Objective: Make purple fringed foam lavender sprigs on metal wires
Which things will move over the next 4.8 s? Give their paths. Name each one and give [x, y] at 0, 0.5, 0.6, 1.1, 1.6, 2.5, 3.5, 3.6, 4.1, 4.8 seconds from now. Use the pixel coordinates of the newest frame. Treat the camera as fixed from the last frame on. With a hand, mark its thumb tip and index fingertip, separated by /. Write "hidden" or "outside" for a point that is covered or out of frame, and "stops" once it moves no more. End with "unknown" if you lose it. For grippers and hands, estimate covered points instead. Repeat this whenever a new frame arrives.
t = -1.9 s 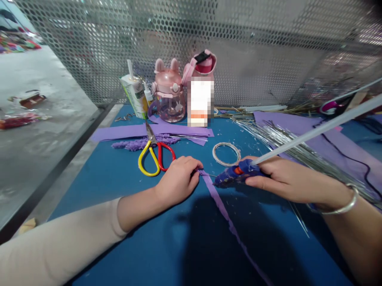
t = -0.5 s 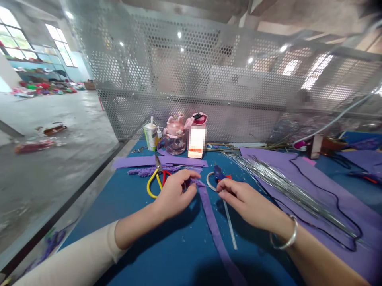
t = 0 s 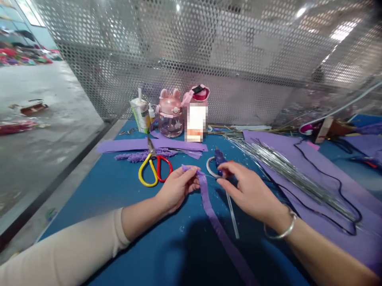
purple fringed foam strip: [217, 226] [232, 234] [234, 239] [241, 249] [245, 255] [246, 259] [240, 250] [240, 251] [242, 253] [239, 247]
thin metal wire stem: [214, 177] [248, 166] [256, 166] [236, 173] [254, 168] [266, 184] [253, 186] [255, 185] [254, 172] [258, 184]
left hand: [199, 167]/[201, 170] [206, 183]/[200, 181] [208, 190]/[204, 185] [209, 195]/[208, 202] [210, 201]/[209, 201] [212, 204]/[213, 210] [206, 188]/[214, 199] [212, 196]/[216, 207] [210, 196]/[213, 198] [207, 203]/[213, 193]
right hand: [223, 180]/[220, 177] [216, 195]/[212, 192] [217, 198]/[212, 198] [221, 206]/[215, 208] [221, 202]/[212, 205] [223, 196]/[219, 202] [225, 194]/[222, 203] [226, 193]/[222, 200] [219, 201]/[211, 201] [224, 193]/[218, 194]

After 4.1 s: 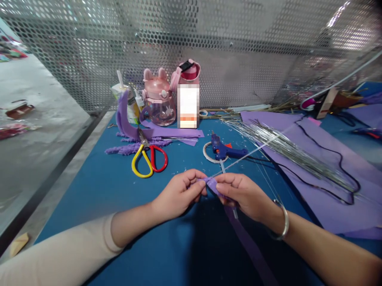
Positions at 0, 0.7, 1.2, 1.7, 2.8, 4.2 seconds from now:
thin metal wire stem: [252, 152] [256, 164] [246, 166] [257, 166] [240, 168] [241, 172]
left hand: [206, 180]/[209, 182] [204, 188]/[210, 178] [207, 188]/[211, 194] [205, 188]/[209, 190] [207, 179]/[212, 183] [198, 188]/[210, 179]
right hand: [216, 185]/[208, 185] [220, 177]/[215, 178] [217, 182]/[213, 188] [217, 183]/[211, 189] [218, 177]/[214, 177] [215, 184]/[208, 190]

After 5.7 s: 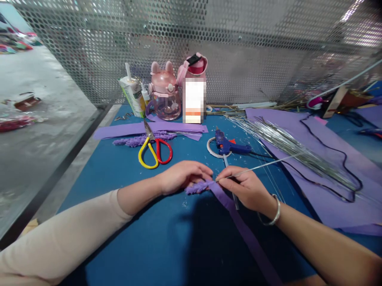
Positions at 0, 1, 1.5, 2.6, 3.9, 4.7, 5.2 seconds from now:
blue hot glue gun: [224, 144] [224, 144] [224, 144] [226, 137] [230, 132] [233, 129] [237, 131]
purple fringed foam strip: [243, 228] [232, 218] [203, 234] [208, 238] [231, 222] [225, 211] [225, 211]
thin metal wire stem: [254, 168] [230, 152] [220, 193] [230, 196] [228, 170] [224, 169] [224, 169]
left hand: [203, 174]/[211, 174] [193, 160]/[195, 159] [193, 166]/[197, 163] [194, 175]/[201, 173] [195, 165]/[202, 165] [185, 152]/[189, 150] [187, 154]/[192, 153]
right hand: [219, 180]/[216, 185] [217, 189]/[210, 187] [237, 206]/[247, 212] [228, 148]/[228, 127] [253, 194]/[256, 202] [237, 134]/[238, 128] unknown

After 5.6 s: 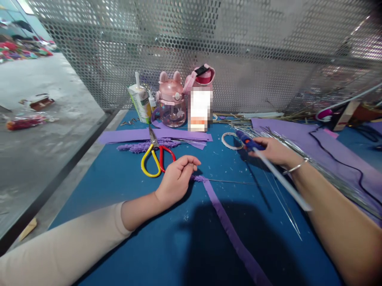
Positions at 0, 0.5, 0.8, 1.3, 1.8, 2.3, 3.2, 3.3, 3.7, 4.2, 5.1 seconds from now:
blue hot glue gun: [249, 144] [252, 148] [239, 173] [240, 180] [242, 182] [238, 180] [246, 183] [252, 182] [261, 162] [244, 156] [243, 157]
purple fringed foam strip: [230, 230] [230, 230] [229, 229] [233, 234] [234, 236] [235, 236] [236, 239] [235, 238] [230, 235] [211, 222] [247, 227]
thin metal wire stem: [230, 182] [230, 182] [221, 180] hidden hidden hidden [217, 179] [220, 180] [236, 185] [235, 218] [262, 162]
left hand: [191, 164]/[199, 164] [197, 164]/[200, 155] [204, 173]/[204, 174] [202, 177]/[207, 179] [202, 178]/[206, 181] [202, 177]/[207, 180] [203, 175]/[206, 174] [200, 171]/[205, 165] [193, 175]/[199, 176] [193, 165]/[197, 170] [210, 179]/[215, 186]
right hand: [249, 153]/[246, 148] [250, 161]/[247, 166] [246, 186]/[237, 176] [246, 189]/[237, 185] [247, 190]/[237, 183] [245, 189]/[239, 189] [253, 193]/[249, 193] [255, 191]/[249, 183] [265, 172]/[259, 159] [250, 163]/[246, 152] [228, 170]/[225, 173]

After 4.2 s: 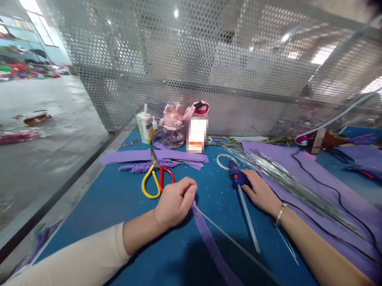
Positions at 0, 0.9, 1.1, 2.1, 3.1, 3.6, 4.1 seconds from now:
purple fringed foam strip: [211, 245] [244, 248] [245, 250] [246, 269] [249, 248] [249, 250] [251, 247]
thin metal wire stem: [233, 240] [252, 184] [244, 175] [256, 201] [235, 169] [243, 173] [242, 185]
left hand: [193, 186]/[197, 190] [209, 199]/[213, 206] [204, 197]/[207, 211] [211, 216]/[209, 220] [209, 197]/[211, 207] [210, 203]/[210, 207] [209, 208]/[209, 197]
right hand: [243, 184]/[239, 173] [224, 191]/[221, 194] [226, 194]/[218, 189] [214, 213]/[217, 213] [216, 204]/[213, 206] [215, 206]/[211, 203] [218, 196]/[216, 198]

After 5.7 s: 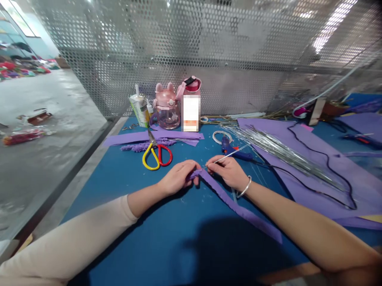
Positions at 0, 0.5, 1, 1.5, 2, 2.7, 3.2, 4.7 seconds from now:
purple fringed foam strip: [238, 208] [239, 205] [237, 205] [232, 200] [238, 211] [231, 202] [235, 203] [230, 201]
left hand: [197, 162]/[202, 171] [199, 168]/[200, 174] [201, 170]/[201, 177] [197, 170]/[201, 177] [200, 178]/[203, 181] [198, 177]/[202, 171] [197, 171]/[201, 176] [199, 168]/[202, 175]
right hand: [208, 164]/[207, 168] [205, 170]/[203, 171] [202, 177]/[204, 172] [203, 173]/[204, 170] [200, 180]/[204, 174] [208, 180]/[205, 166] [207, 168]/[207, 169] [211, 166]/[210, 165]

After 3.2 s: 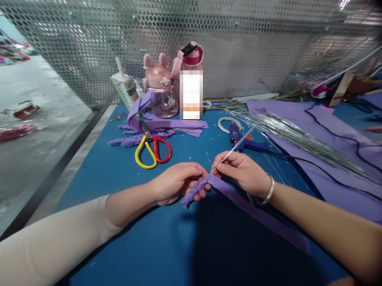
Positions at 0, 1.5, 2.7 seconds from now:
purple fringed foam strip: [258, 214] [252, 212] [250, 220]
thin metal wire stem: [233, 149] [236, 152] [247, 166]
left hand: [203, 170]/[208, 176] [206, 167]/[210, 175] [211, 181]/[210, 183]
right hand: [216, 167]/[216, 167] [221, 164]/[220, 162] [214, 178]/[213, 178]

